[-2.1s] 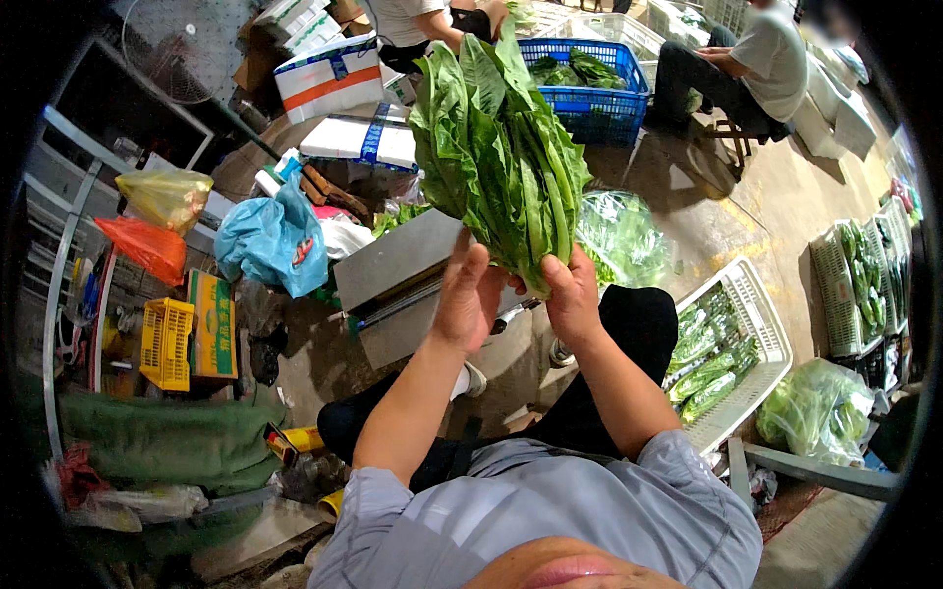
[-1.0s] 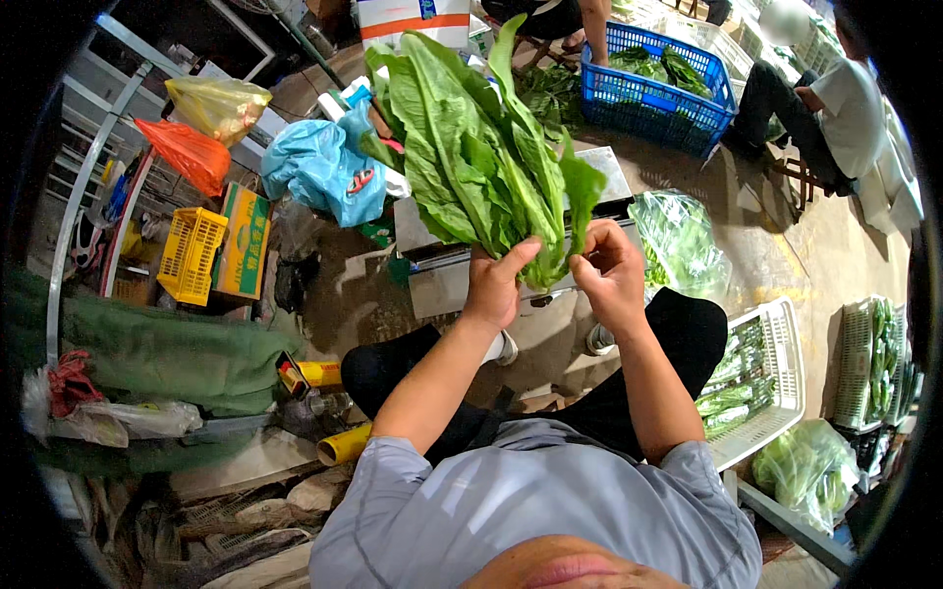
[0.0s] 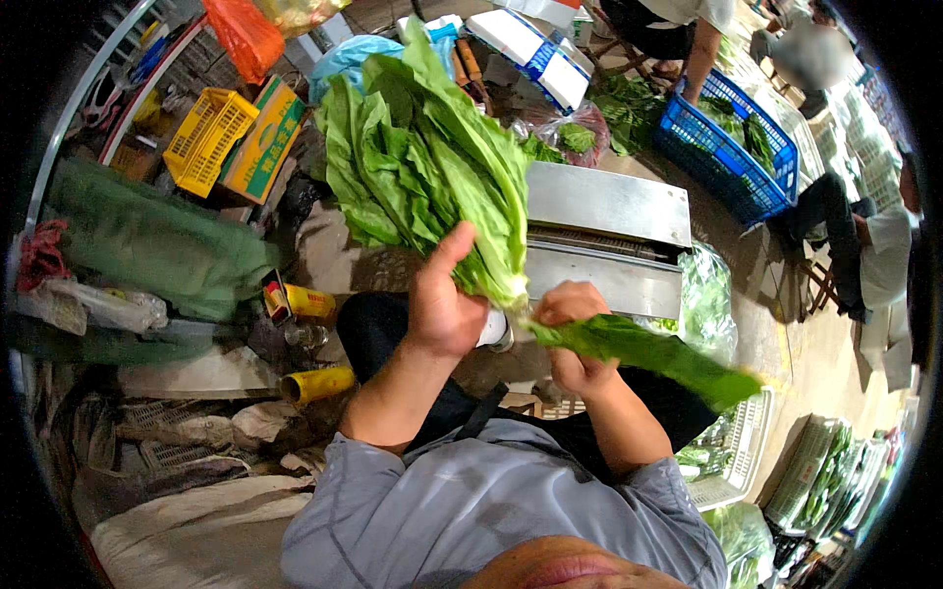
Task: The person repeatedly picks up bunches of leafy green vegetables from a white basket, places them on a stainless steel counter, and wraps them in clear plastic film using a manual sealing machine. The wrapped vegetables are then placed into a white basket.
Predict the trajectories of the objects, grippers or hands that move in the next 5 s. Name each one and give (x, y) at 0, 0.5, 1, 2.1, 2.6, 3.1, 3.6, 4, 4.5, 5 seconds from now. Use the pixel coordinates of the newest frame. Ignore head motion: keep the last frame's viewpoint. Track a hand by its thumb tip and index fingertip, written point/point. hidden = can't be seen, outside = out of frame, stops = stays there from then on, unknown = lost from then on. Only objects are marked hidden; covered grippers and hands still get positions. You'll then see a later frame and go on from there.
bunch of green lettuce: (427, 169) (406, 141) (640, 245) (600, 185) (578, 190) (570, 185) stops
clear plastic film: hidden hidden hidden hidden hidden (592, 281) (555, 289) (558, 298) (576, 207) (569, 178)
left hand: (456, 220)/(475, 194) (473, 238)/(453, 189) (565, 320)/(578, 216) (517, 213)/(533, 153) (488, 203)/(504, 147) (477, 199)/(474, 148) (480, 296)/(480, 286) (469, 298)/(476, 298) (456, 167)/(462, 164) (508, 160)/(499, 163)
right hand: (543, 334)/(544, 318) (553, 151)/(544, 139) (662, 255)/(635, 219) (641, 198)/(615, 181) (662, 236)/(649, 232) (678, 309)/(682, 302) (647, 313)/(642, 310) (661, 321)/(652, 327) (719, 197)/(716, 210) (666, 153)/(658, 160)

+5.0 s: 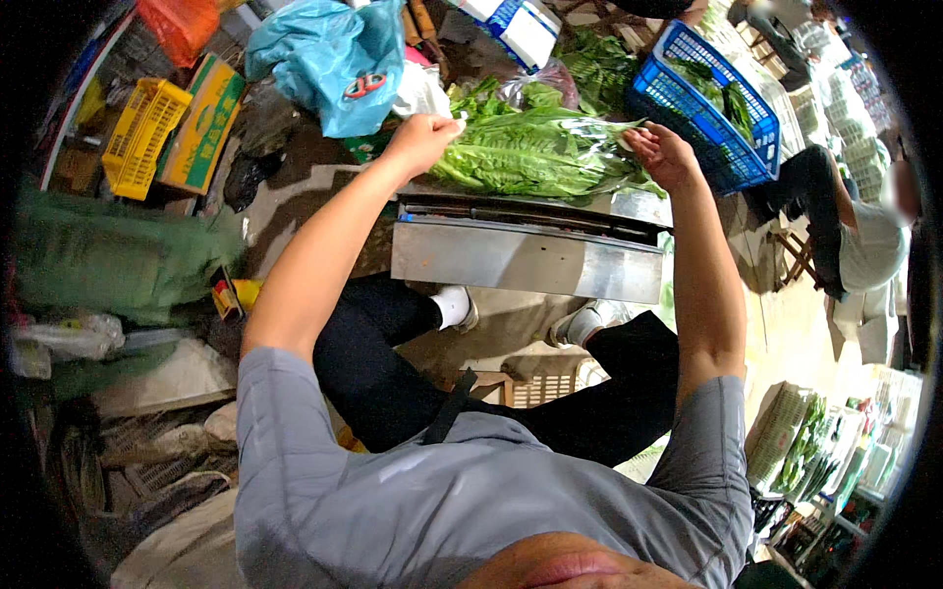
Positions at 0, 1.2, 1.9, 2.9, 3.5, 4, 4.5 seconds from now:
bunch of green lettuce: (533, 155) (520, 181) (530, 351) (498, 341) (504, 331) (533, 301) (515, 262)
clear plastic film: (538, 147) (520, 182) (516, 328) (513, 304) (500, 301) (531, 288) (506, 259)
left hand: (467, 130)/(456, 133) (462, 208)/(463, 157) (448, 401)/(455, 331) (470, 361)/(456, 328) (454, 344)/(462, 301) (451, 329)/(458, 286) (454, 264)/(444, 239)
right hand: (647, 121)/(637, 127) (562, 218)/(542, 137) (591, 432)/(570, 302) (481, 370)/(482, 331) (476, 336)/(483, 299) (504, 328)/(488, 279) (495, 284)/(492, 235)

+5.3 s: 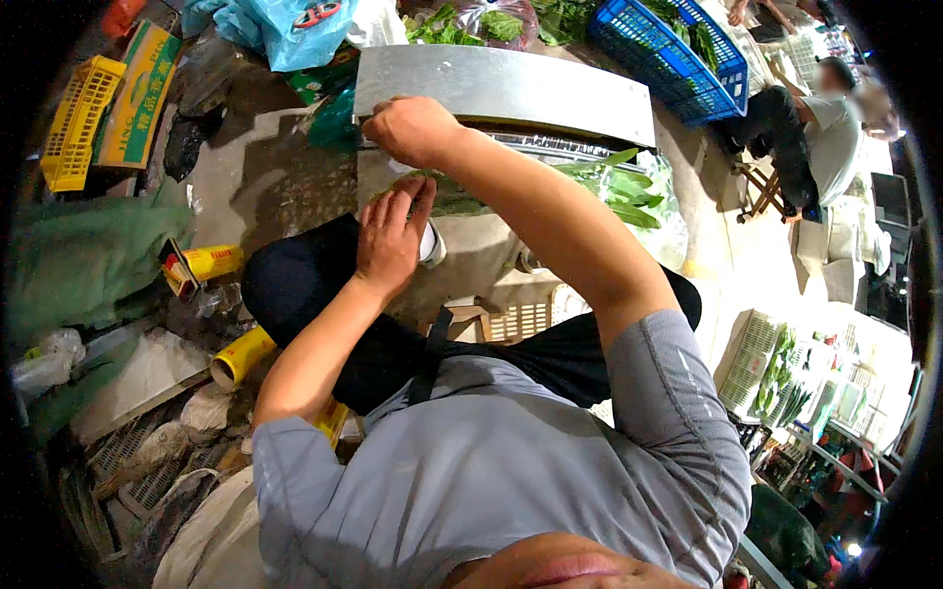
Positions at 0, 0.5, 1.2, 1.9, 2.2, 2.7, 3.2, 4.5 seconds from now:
bunch of green lettuce: (530, 188) (529, 192) (536, 154) (565, 176) (699, 106) (732, 311) (662, 352) hidden
small blue slide cutter: (368, 130) (637, 157) (643, 170) stops
left hand: (418, 214)/(432, 181) (420, 214)/(434, 180) (439, 203)/(419, 179) (435, 238)/(479, 232) (644, 188)/(630, 176) (700, 288)/(691, 215) (604, 187)/(591, 174) (452, 182)/(454, 156)
right hand: (386, 137)/(383, 135) (640, 159)/(643, 159) (476, 244)/(458, 193) (719, 142)/(774, 129) (655, 209)/(666, 176) (697, 341)/(682, 323) (635, 344)/(626, 362) (603, 215)/(607, 214)

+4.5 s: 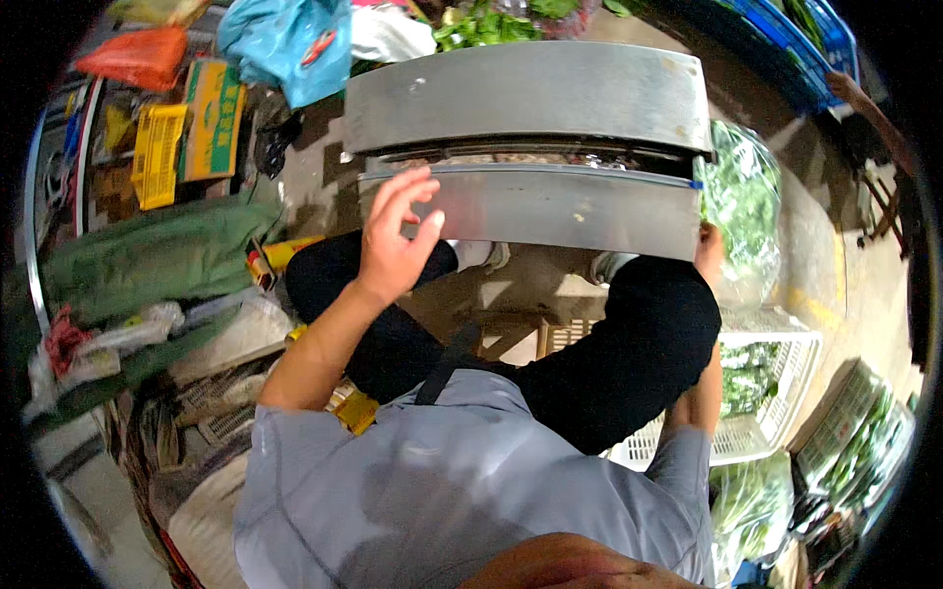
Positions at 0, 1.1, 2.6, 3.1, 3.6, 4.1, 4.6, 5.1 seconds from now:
bunch of green lettuce: hidden hidden (694, 205) (694, 205) (692, 197) (714, 187) (741, 259) (770, 403)
clear plastic film: (545, 184) (516, 177) hidden hidden hidden hidden hidden hidden
left hand: (434, 216)/(434, 188) (378, 160)/(401, 168) (481, 299)/(479, 289) (464, 304)/(465, 290) (460, 306)/(460, 294) (468, 302)/(467, 294) (484, 295)/(483, 282) (579, 397)/(606, 375)
right hand: (694, 227)/(702, 225) (659, 161)/(642, 169) (668, 238)/(673, 238) (691, 220)/(679, 223) (700, 212)/(682, 207) (719, 202)/(700, 202) (733, 307)/(709, 298) (702, 449)/(699, 423)

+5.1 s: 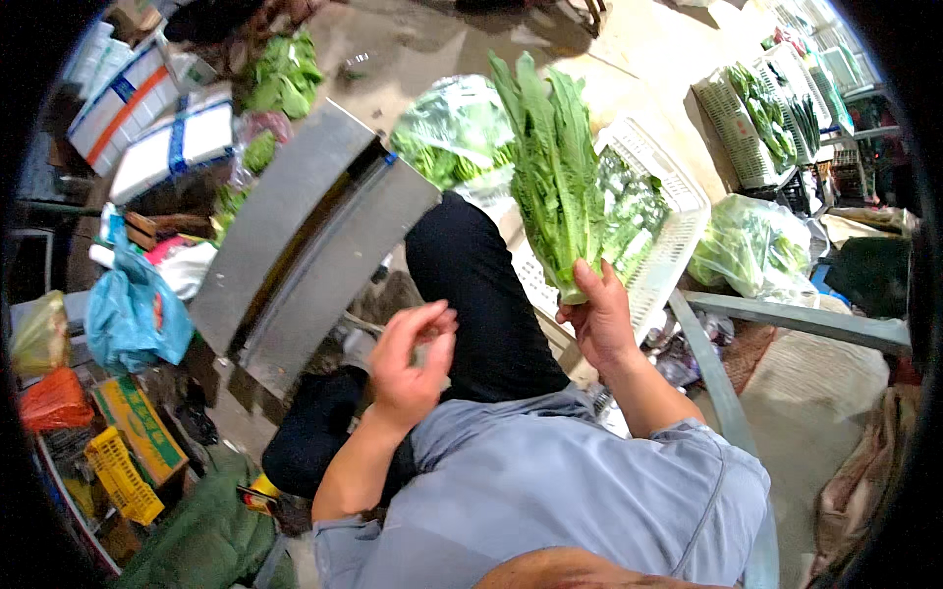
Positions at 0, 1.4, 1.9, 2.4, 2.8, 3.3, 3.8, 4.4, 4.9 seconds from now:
bunch of green lettuce: (557, 177) (349, 104) (270, 221) stops
clear plastic film: hidden (343, 270) (343, 270) (343, 270) (343, 270) (343, 270) (352, 276) (345, 308) (251, 204)
left hand: (448, 334)/(442, 303) (270, 224)/(263, 186) (226, 302)/(223, 278) (216, 302)/(213, 286) (217, 309)/(214, 296) (221, 353)/(218, 347) (324, 350)/(328, 340) (293, 397)/(302, 397) (168, 295)/(176, 291)
right hand: (580, 261)/(573, 255) (354, 166)/(323, 152) (303, 193)/(302, 194) (346, 169)/(344, 167) (413, 165)/(412, 158) (406, 226)/(410, 221) (416, 220)/(422, 227) (452, 207)/(454, 216) (297, 67)/(306, 72)

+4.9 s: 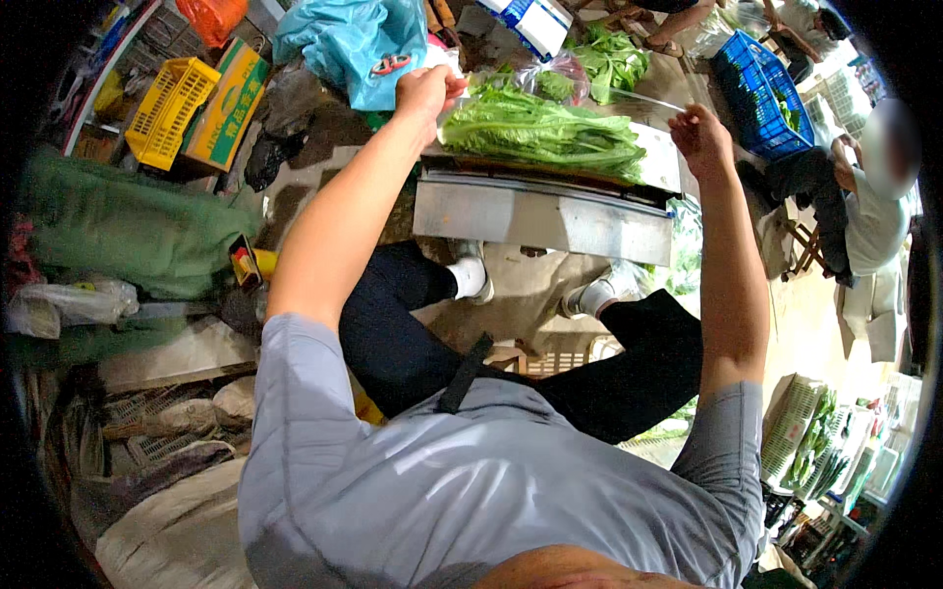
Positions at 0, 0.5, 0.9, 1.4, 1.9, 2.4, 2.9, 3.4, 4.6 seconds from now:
bunch of green lettuce: (542, 133) (542, 133) (552, 146) (534, 145) (535, 155) (555, 153) (557, 296) (534, 295) (530, 267)
clear plastic film: (567, 118) (555, 131) (563, 138) (538, 140) (534, 151) (551, 167) (543, 250) (520, 252) (514, 239)
left hand: (449, 72)/(457, 79) (470, 100)/(469, 105) (507, 154)/(489, 86) (488, 162)/(487, 102) (486, 165)/(499, 111) (498, 191)/(510, 114) (492, 334)/(492, 275) (491, 327)/(486, 297) (473, 287)/(482, 248)
right hand: (689, 104)/(689, 114) (647, 110)/(645, 117) (643, 106)/(648, 106) (535, 164)/(519, 84) (544, 183)/(536, 119) (581, 216)/(562, 111) (547, 322)/(548, 275) (511, 340)/(507, 256) (516, 282)/(502, 235)

